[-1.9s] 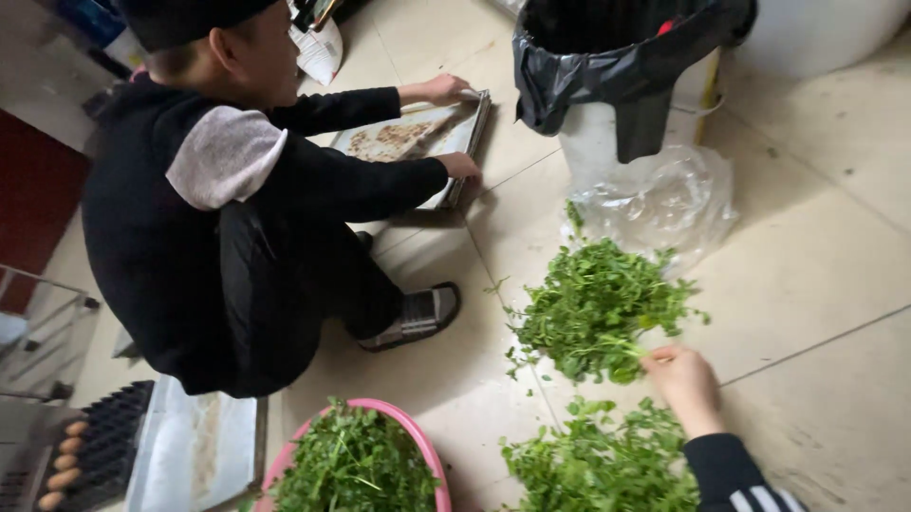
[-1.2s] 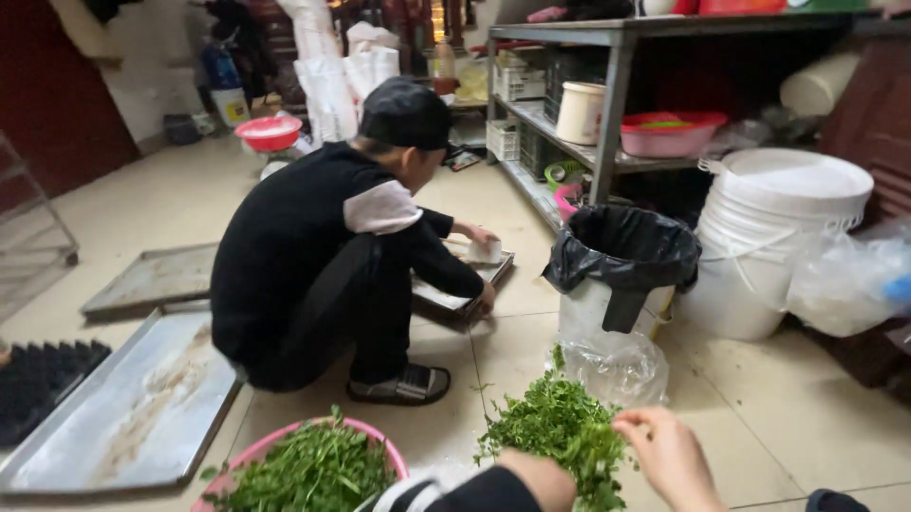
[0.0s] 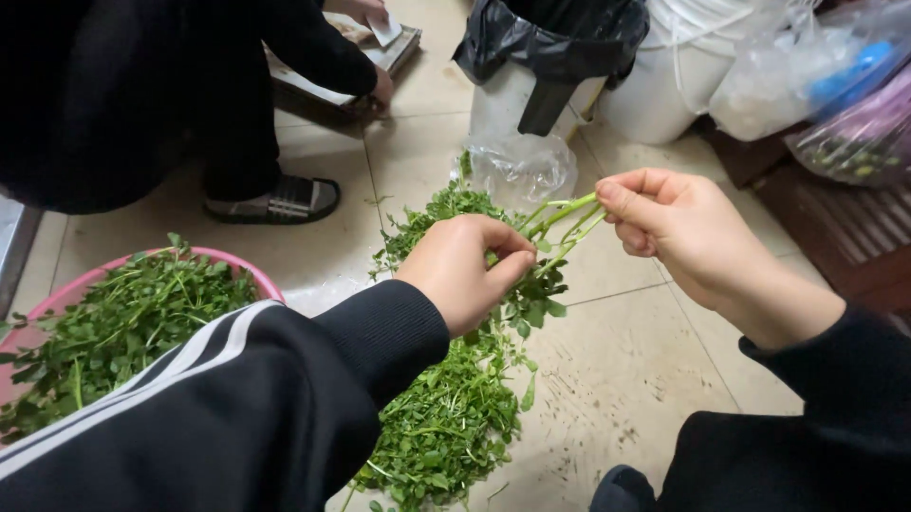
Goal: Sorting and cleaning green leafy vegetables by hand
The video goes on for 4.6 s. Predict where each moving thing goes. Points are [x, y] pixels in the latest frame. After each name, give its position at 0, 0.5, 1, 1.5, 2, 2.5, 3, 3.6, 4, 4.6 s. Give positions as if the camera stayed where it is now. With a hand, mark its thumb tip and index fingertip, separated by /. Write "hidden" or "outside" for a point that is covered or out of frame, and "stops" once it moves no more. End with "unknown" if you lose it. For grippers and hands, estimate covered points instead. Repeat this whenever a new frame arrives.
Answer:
bunch of leafy green stems: [544, 259] [556, 259] [546, 261] [535, 265] [473, 294] [437, 310] [451, 316] [481, 289] [478, 339] hidden
small leafy green shoot: hidden hidden hidden hidden hidden hidden hidden [452, 233] [293, 264] [199, 303]
left hand: [521, 263]/[524, 260] [554, 268]/[552, 266] [547, 237]/[543, 235] [358, 242]/[347, 247] [246, 258]/[241, 257] [443, 277]/[445, 272] [466, 277]/[466, 268] [449, 214]/[456, 209] [262, 185]/[278, 182] [172, 333]/[150, 302]
right hand: [603, 183]/[596, 191] [607, 206]/[604, 215] [607, 202]/[603, 213] [616, 207]/[606, 211] [562, 224]/[559, 227] [510, 252]/[505, 266] [518, 251]/[509, 272] [533, 226]/[523, 248] [531, 296]/[533, 322] [553, 364]/[554, 364]

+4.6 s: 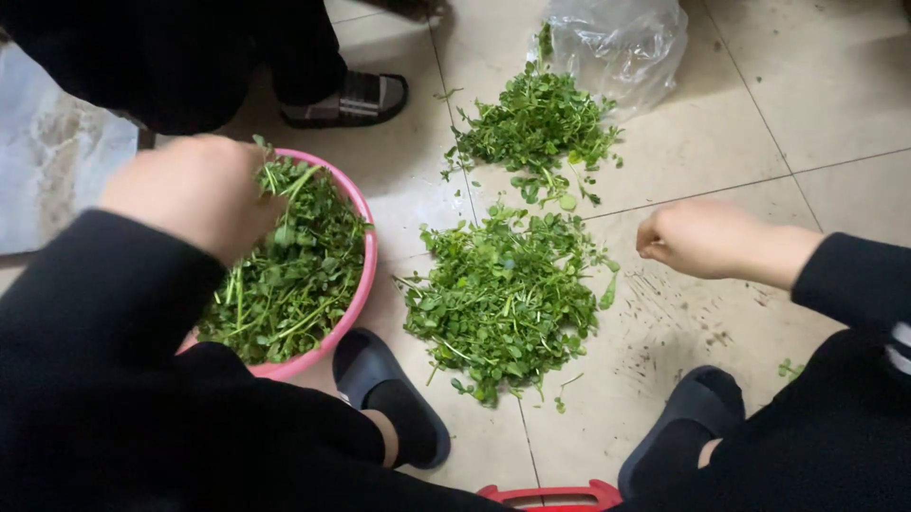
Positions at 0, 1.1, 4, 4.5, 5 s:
leafy green sprig: hidden hidden [536, 175] [532, 177] [552, 116]
left hand: [266, 211]/[244, 185] [412, 227]/[403, 236] unknown
right hand: [648, 250]/[648, 251] [563, 157]/[555, 158] [542, 182]/[555, 171] [526, 188]/[525, 201] [530, 137]/[512, 141]

